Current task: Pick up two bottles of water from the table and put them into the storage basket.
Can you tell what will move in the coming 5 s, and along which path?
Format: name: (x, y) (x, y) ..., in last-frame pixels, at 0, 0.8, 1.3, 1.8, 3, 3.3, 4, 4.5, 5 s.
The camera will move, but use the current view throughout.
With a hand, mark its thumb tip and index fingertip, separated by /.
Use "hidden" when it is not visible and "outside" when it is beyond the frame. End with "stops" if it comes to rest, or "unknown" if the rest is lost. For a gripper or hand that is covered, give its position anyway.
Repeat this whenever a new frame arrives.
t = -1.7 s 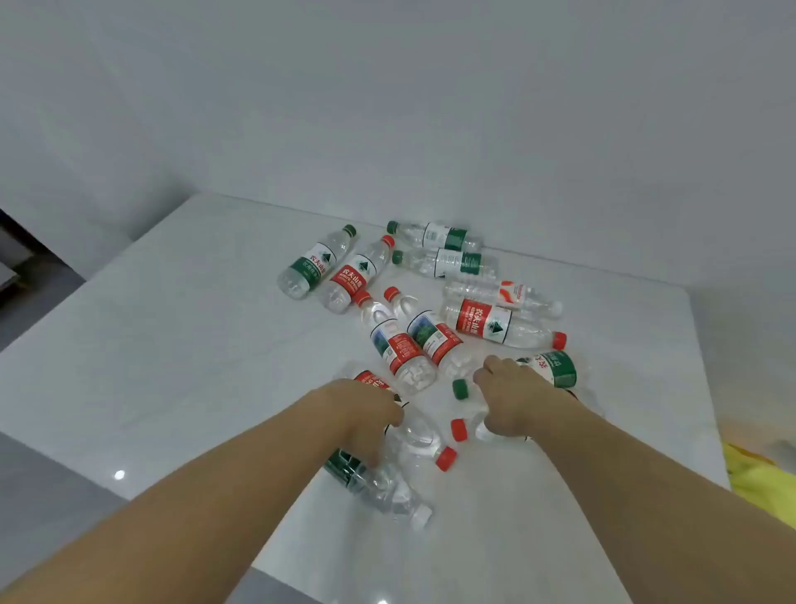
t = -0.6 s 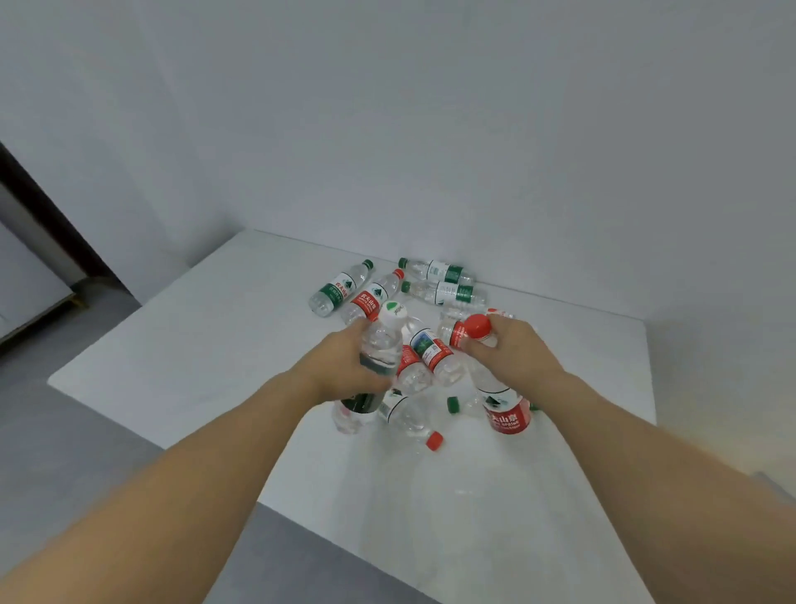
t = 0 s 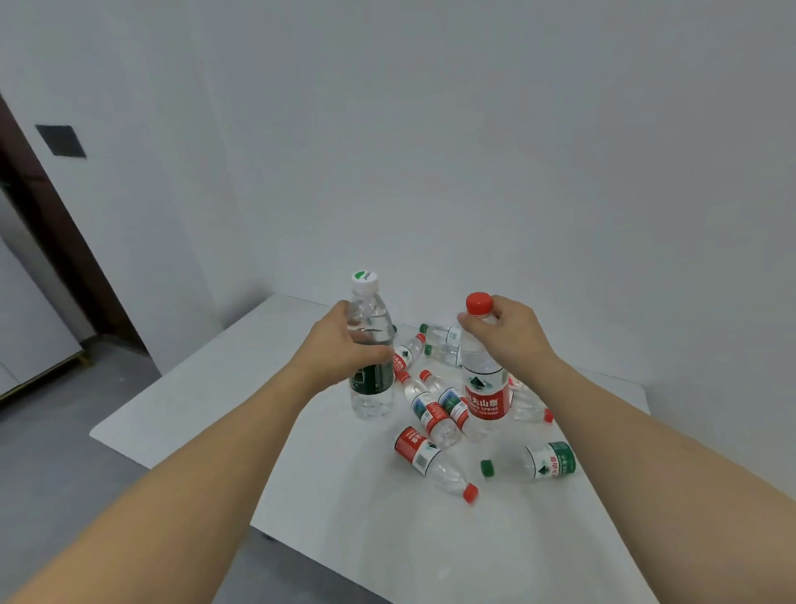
white-capped bottle with dark green label: (369, 347) (202, 264) (9, 206) outside outside outside outside outside outside
red-capped bottle with red label: (485, 367) (296, 268) (115, 208) (13, 186) outside outside outside outside outside
left hand: (395, 354)/(371, 314) (237, 265)/(217, 245) (61, 201)/(45, 187) outside outside outside outside outside outside
right hand: (461, 310)/(467, 309) (283, 218)/(294, 230) (109, 164)/(118, 168) (8, 149)/(15, 151) outside outside outside outside outside

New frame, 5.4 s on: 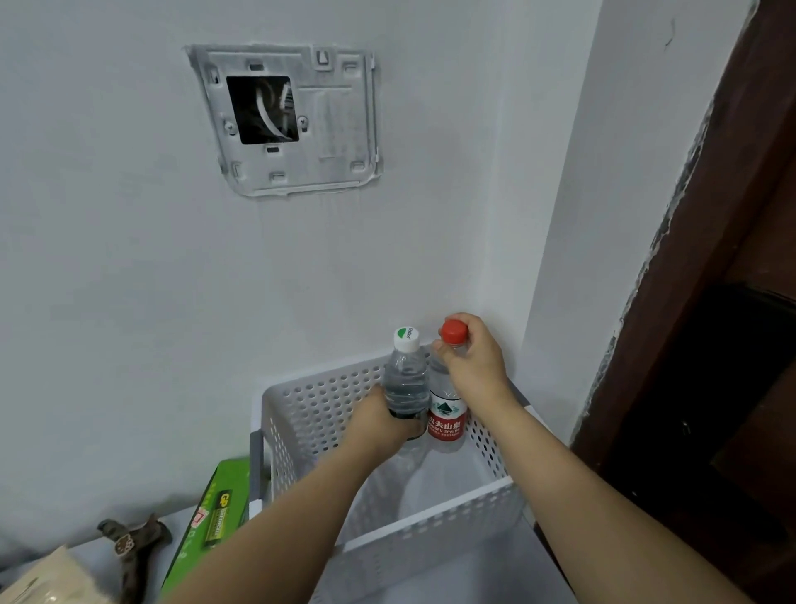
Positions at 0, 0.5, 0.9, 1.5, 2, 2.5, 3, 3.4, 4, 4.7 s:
left hand: (424, 423)/(417, 406) (422, 414)/(406, 398) (504, 381)/(492, 301) unknown
right hand: (434, 340)/(444, 319) (472, 343)/(494, 307) (730, 503)/outside unknown

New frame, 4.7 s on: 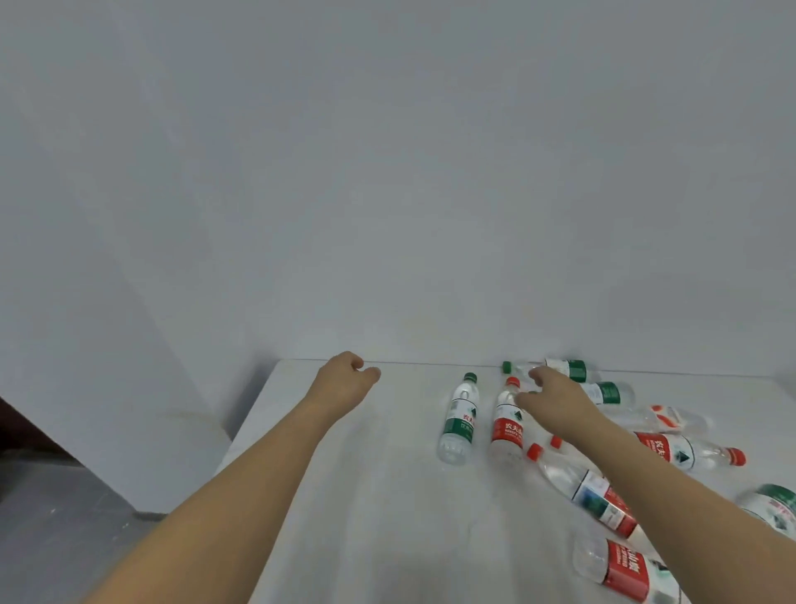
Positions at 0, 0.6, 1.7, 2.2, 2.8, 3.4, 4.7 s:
green-capped bottle with green and white label: (460, 420) (465, 414) (357, 268) hidden hidden outside outside
red-capped bottle with red label: (507, 421) (506, 423) (473, 278) outside outside outside outside
left hand: (378, 368)/(362, 365) (475, 422)/(450, 410) (390, 290)/(358, 280) unknown
right hand: (519, 397)/(527, 380) (498, 404)/(510, 409) (447, 245)/(452, 245) outside unknown

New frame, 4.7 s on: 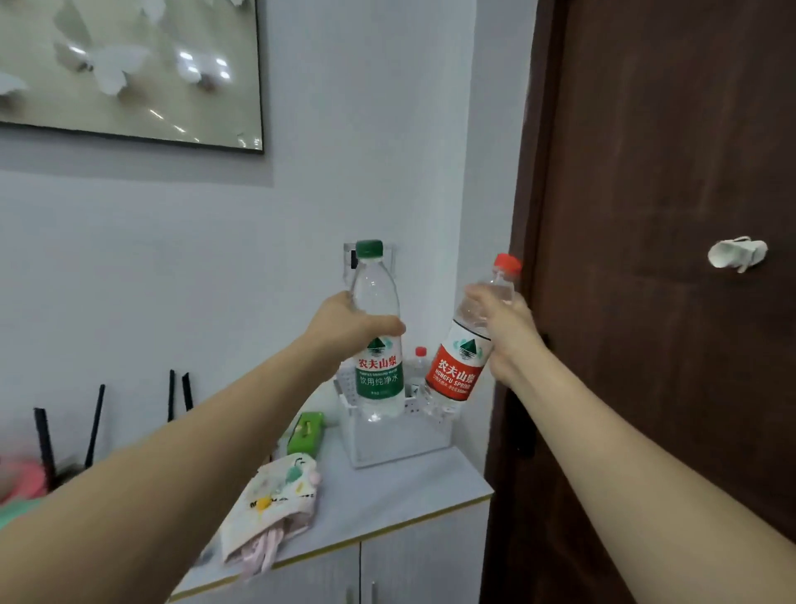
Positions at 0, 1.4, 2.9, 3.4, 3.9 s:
green-capped bottle with green and white label: (377, 334) (354, 378) (352, 384) (352, 384) hidden
red-capped bottle with red label: (470, 339) (375, 380) (375, 379) (375, 379) hidden
left hand: (403, 329)/(381, 312) (367, 384)/(355, 372) (462, 344)/(461, 322) (652, 430)/(661, 391) outside
right hand: (462, 288)/(478, 286) (370, 359)/(371, 347) (504, 363)/(523, 337) (743, 491)/(790, 447) unknown

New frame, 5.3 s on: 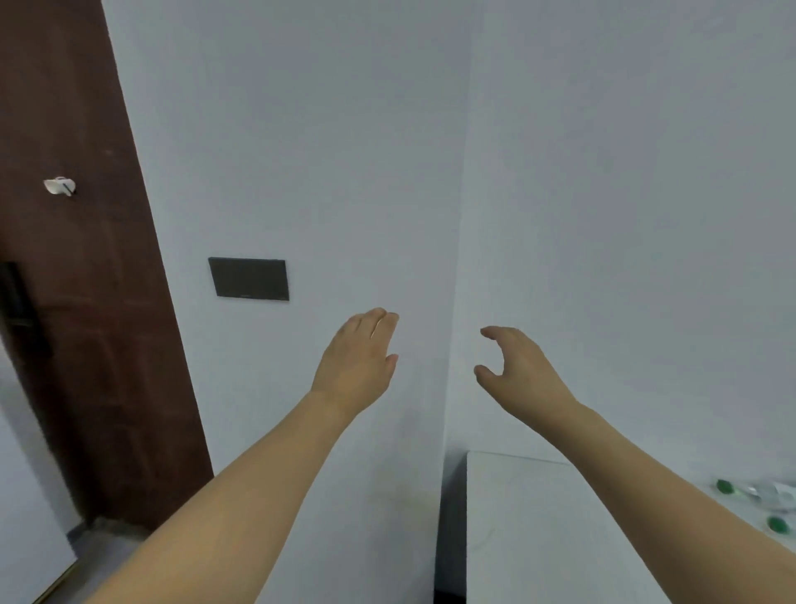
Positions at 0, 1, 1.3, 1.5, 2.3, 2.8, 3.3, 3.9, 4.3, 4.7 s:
red-capped bottle with red barcode label: hidden hidden outside outside outside outside outside outside (699, 268) (263, 226)
red-capped bottle with landscape label: hidden outside outside outside outside outside outside outside outside (467, 268)
left hand: (392, 354)/(391, 315) (720, 421)/(683, 387) outside/(768, 437) outside/(794, 484) outside outside outside outside (696, 224)/(590, 226) (300, 174)/(234, 183)
right hand: (479, 364)/(483, 326) outside outside outside outside outside outside outside outside/(759, 229) (439, 183)/(419, 193)

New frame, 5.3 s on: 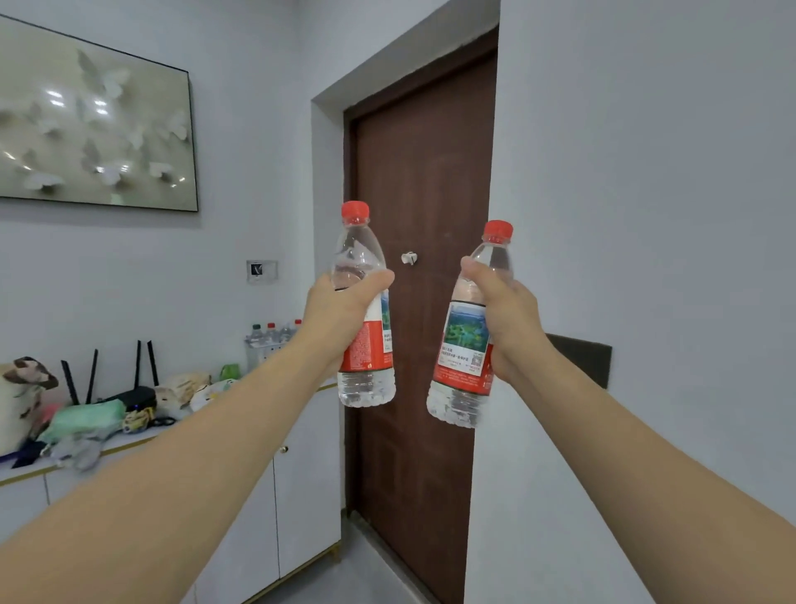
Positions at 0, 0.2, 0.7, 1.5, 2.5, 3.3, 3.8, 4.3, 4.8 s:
red-capped bottle with red barcode label: (362, 306) (335, 309) (295, 280) (264, 288) (288, 341) (291, 344) (289, 335) stops
red-capped bottle with landscape label: (470, 326) (418, 318) (344, 289) (301, 289) (301, 335) stops
left hand: (390, 273)/(371, 276) (357, 282)/(342, 286) (305, 260)/(300, 265) (272, 278)/(266, 282) (295, 344)/(288, 337) (296, 348)/(290, 345) (293, 312)/(291, 306) (327, 297)/(329, 286) (370, 320)/(372, 306)
right hand: (466, 257)/(469, 270) (416, 268)/(421, 281) (341, 263)/(348, 270) (301, 276)/(307, 275) (297, 324)/(297, 326) (296, 325)/(302, 325) (315, 310)/(325, 302) (345, 307)/(358, 294) (394, 336)/(408, 321)

